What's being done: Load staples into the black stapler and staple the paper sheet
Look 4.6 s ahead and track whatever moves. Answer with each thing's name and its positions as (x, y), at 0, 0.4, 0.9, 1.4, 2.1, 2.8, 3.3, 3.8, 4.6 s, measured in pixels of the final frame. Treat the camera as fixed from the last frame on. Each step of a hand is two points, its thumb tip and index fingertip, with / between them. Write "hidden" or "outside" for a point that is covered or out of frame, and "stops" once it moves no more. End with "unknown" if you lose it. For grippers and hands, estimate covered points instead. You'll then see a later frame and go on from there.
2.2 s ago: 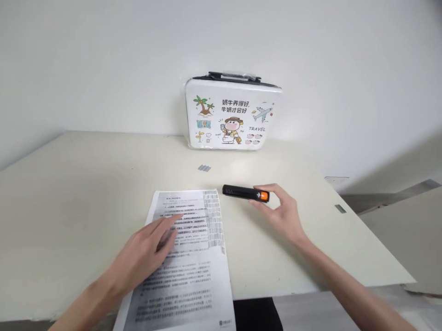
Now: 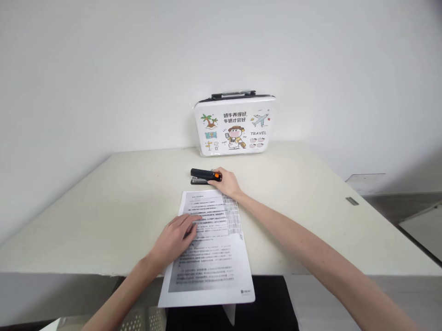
printed paper sheet: (208, 241) (214, 240) (275, 216) (301, 202) stops
strip of staples: hidden hidden (238, 197) (236, 192) (338, 197) (349, 197) stops
left hand: (196, 226)/(202, 220) (201, 225)/(207, 220) (247, 197)/(250, 196) (233, 178)/(245, 185) (243, 186)/(254, 193) (203, 227)/(208, 225) (177, 224)/(184, 224) (176, 228)/(181, 229) (178, 232)/(180, 234)
right hand: (209, 182)/(211, 174) (212, 184)/(213, 173) (271, 210)/(267, 193) (259, 195)/(252, 181) (329, 197)/(329, 197) (313, 229)/(309, 210) (322, 227)/(318, 210) (236, 231)/(231, 220) (240, 235)/(232, 231)

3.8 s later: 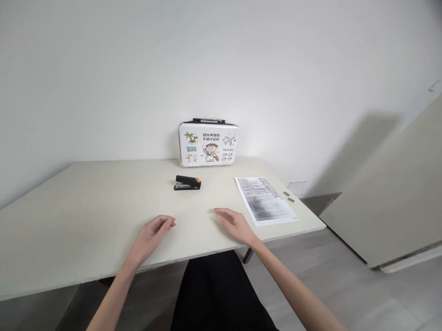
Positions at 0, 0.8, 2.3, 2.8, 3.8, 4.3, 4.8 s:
black stapler with orange button: (188, 183) (188, 183) (188, 183) (188, 183) (187, 181) (216, 195) (240, 218)
printed paper sheet: (263, 199) (263, 199) (200, 228) (186, 228) (179, 228) stops
left hand: (172, 219)/(173, 224) (174, 221)/(173, 227) (170, 219)/(171, 227) (167, 221)/(166, 226) (192, 181)/(191, 175) (216, 197)/(216, 191) (239, 224)/(237, 214)
right hand: (219, 218)/(214, 211) (222, 220)/(216, 219) (213, 258)/(206, 244) (236, 227)/(230, 218) (245, 213)/(239, 213) (253, 206)/(245, 207) (259, 204)/(250, 204)

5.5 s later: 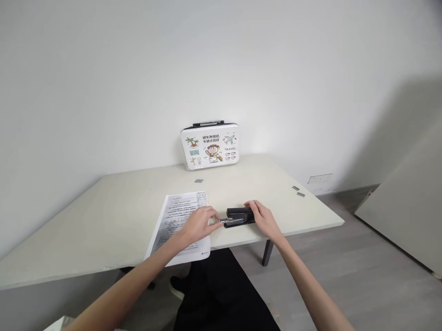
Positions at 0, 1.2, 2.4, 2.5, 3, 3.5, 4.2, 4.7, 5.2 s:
strip of staples: (197, 181) (197, 181) (188, 191) stops
strip of staples: (201, 181) (201, 181) (192, 191) (192, 192) (196, 193) stops
strip of staples: (199, 181) (199, 181) hidden hidden hidden (195, 206) (218, 214) (219, 220) hidden
left hand: (224, 223)/(219, 222) (202, 181)/(203, 178) (188, 190)/(185, 186) (188, 190)/(185, 186) (186, 188)/(184, 184) (194, 197)/(197, 210) (216, 213)/(219, 212) (215, 218)/(218, 219) (217, 221)/(218, 221)

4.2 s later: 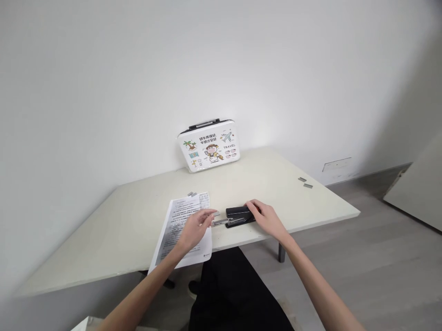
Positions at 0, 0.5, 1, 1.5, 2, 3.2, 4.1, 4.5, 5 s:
printed paper sheet: (184, 229) (184, 229) (184, 229) (184, 229) (184, 229) (201, 234) (203, 233) (206, 232) (209, 233)
left hand: (214, 215)/(218, 213) (214, 220)/(218, 220) (217, 222)/(219, 222) (223, 226)/(222, 226) (231, 221)/(221, 222) (213, 269)/(214, 240) (219, 255)/(221, 230) (232, 292)/(233, 241) (226, 248)/(230, 223)
right hand: (248, 202)/(245, 211) (249, 202)/(247, 212) (249, 202)/(247, 211) (241, 218)/(241, 211) (241, 217)/(243, 212) (239, 221)/(243, 216) stops

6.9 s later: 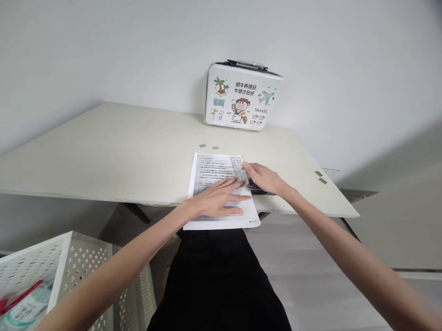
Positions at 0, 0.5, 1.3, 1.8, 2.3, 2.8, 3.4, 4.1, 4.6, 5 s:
black stapler with orange button: (260, 188) (258, 188) (265, 183) (261, 182) (254, 187) (262, 186) (275, 177) (301, 167) (294, 168) (291, 161)
printed paper sheet: (220, 188) (220, 188) (220, 188) (220, 188) (220, 188) (220, 188) (217, 189) (264, 176) (282, 168) (286, 163)
left hand: (243, 214)/(251, 199) (244, 214)/(252, 199) (243, 214)/(250, 200) (239, 215)/(247, 203) (238, 215)/(244, 199) (231, 213)/(237, 191) (237, 205)/(244, 187) (284, 185)/(283, 177) (271, 183)/(272, 177) (218, 183)/(221, 176)
right hand: (244, 162)/(242, 174) (241, 164)/(243, 178) (241, 171)/(236, 164) (237, 174)/(234, 167) (249, 168)/(242, 174) (265, 190)/(267, 183) (276, 178)/(277, 178) (306, 167)/(301, 171) (300, 170)/(296, 173) (294, 163)/(293, 167)

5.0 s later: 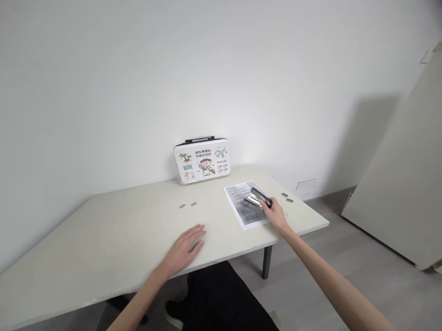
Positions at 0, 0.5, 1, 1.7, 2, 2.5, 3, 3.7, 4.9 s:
black stapler with orange button: (259, 199) (217, 231) (212, 238) (213, 237) stops
left hand: (203, 243)/(206, 233) (203, 246)/(204, 233) (205, 246)/(205, 239) (202, 243)/(199, 241) (202, 244)/(199, 241) (197, 236)/(198, 236) (195, 232)/(196, 233) (197, 234)/(198, 231) (188, 229)/(188, 235)
right hand: (260, 200)/(264, 202) (220, 230)/(221, 228) (222, 225)/(219, 230) (223, 224)/(220, 228) (216, 237)/(216, 233) stops

